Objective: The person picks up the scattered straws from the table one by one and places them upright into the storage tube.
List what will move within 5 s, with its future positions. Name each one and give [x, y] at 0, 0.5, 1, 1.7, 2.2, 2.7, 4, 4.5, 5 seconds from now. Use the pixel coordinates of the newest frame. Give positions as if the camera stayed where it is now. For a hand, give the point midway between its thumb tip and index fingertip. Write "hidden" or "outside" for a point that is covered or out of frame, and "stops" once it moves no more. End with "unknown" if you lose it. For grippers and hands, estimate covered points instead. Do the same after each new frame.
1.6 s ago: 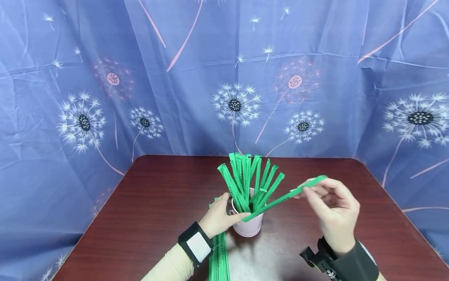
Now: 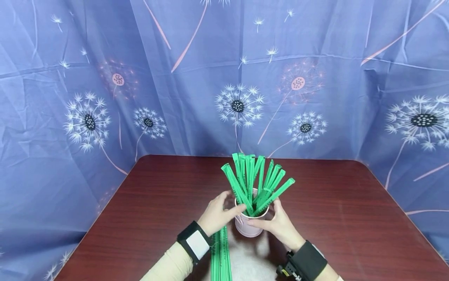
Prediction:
green wrapped straw: hidden hidden [216, 241] [213, 230] [218, 186] [227, 190] hidden hidden hidden
green wrapped straw: hidden hidden hidden hidden hidden hidden hidden [215, 241] [215, 220]
left hand: [242, 198] [220, 216] [220, 218] [219, 203] [207, 170] [225, 185] [223, 212] [220, 224] [224, 197]
right hand: [258, 203] [256, 204] [254, 203] [254, 203] [255, 203] [253, 204] [256, 201] [268, 200] [289, 194]

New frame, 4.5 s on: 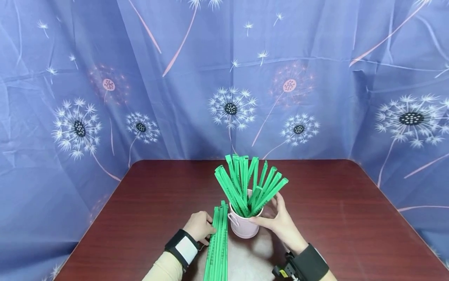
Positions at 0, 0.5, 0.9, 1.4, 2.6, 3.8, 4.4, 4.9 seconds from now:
green wrapped straw: [211, 245] [210, 224] [230, 223] [246, 223] [285, 196] [267, 200] hidden hidden
green wrapped straw: hidden hidden hidden hidden hidden [215, 219] [228, 210] [248, 216]
left hand: [216, 228] [219, 201] [242, 206] [255, 220] [219, 230] [218, 204] [230, 202] [252, 216]
right hand: [263, 202] [283, 195] [261, 206] [259, 210] [310, 185] [274, 195] [274, 196] [259, 208]

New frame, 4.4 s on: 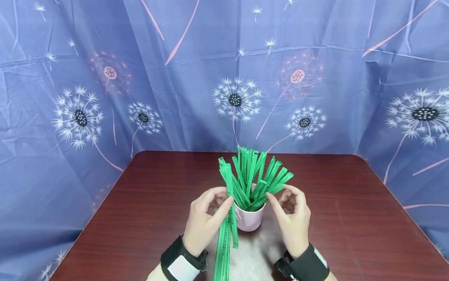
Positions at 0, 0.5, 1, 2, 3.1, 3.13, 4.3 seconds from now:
green wrapped straw: [232, 205] [252, 212] [260, 214] [292, 193] [266, 197] [266, 197] hidden
green wrapped straw: hidden hidden hidden hidden [217, 208] [217, 207] [254, 210]
left hand: [233, 197] [256, 212] [257, 221] [227, 230] [222, 205] [222, 204] [253, 219]
right hand: [278, 192] [263, 204] [269, 202] [308, 185] [272, 194] [272, 194] [266, 202]

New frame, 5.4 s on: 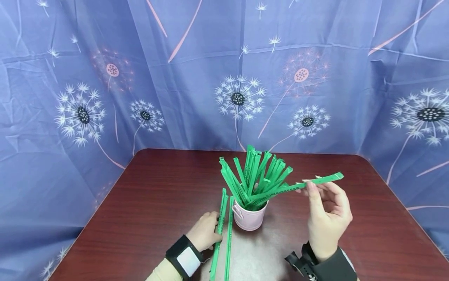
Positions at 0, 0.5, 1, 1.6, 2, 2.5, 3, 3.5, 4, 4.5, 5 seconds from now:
green wrapped straw: [296, 187] [279, 191] hidden hidden hidden hidden hidden hidden hidden hidden hidden
green wrapped straw: [219, 233] [217, 230] [217, 219] [214, 188] [251, 190] [266, 205] [275, 201] [289, 193] [277, 195] [272, 195] hidden
green wrapped straw: hidden hidden [226, 237] [226, 237] [226, 237] [226, 237] [226, 237] [226, 237] [223, 236] [223, 219] [215, 185]
left hand: [223, 226] [220, 224] [221, 217] [221, 198] [241, 213] [250, 220] [243, 226] [228, 234] [219, 242] [222, 226] [219, 201]
right hand: [314, 182] [294, 186] unknown

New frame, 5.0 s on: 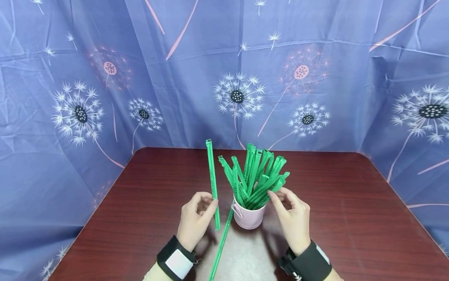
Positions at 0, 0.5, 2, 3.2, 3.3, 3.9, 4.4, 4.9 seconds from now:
green wrapped straw: [213, 185] [238, 193] [288, 193] [271, 193] [269, 194] hidden hidden hidden
green wrapped straw: [222, 241] [222, 241] [218, 240] [213, 201] [214, 198] [239, 186] [258, 198] [264, 203]
left hand: [218, 200] [235, 209] [222, 237] [218, 208] [219, 206] [235, 211] [246, 217] [250, 221]
right hand: [273, 191] [279, 190] [311, 184] [282, 190] [280, 192] [284, 190] [279, 197] [274, 200]

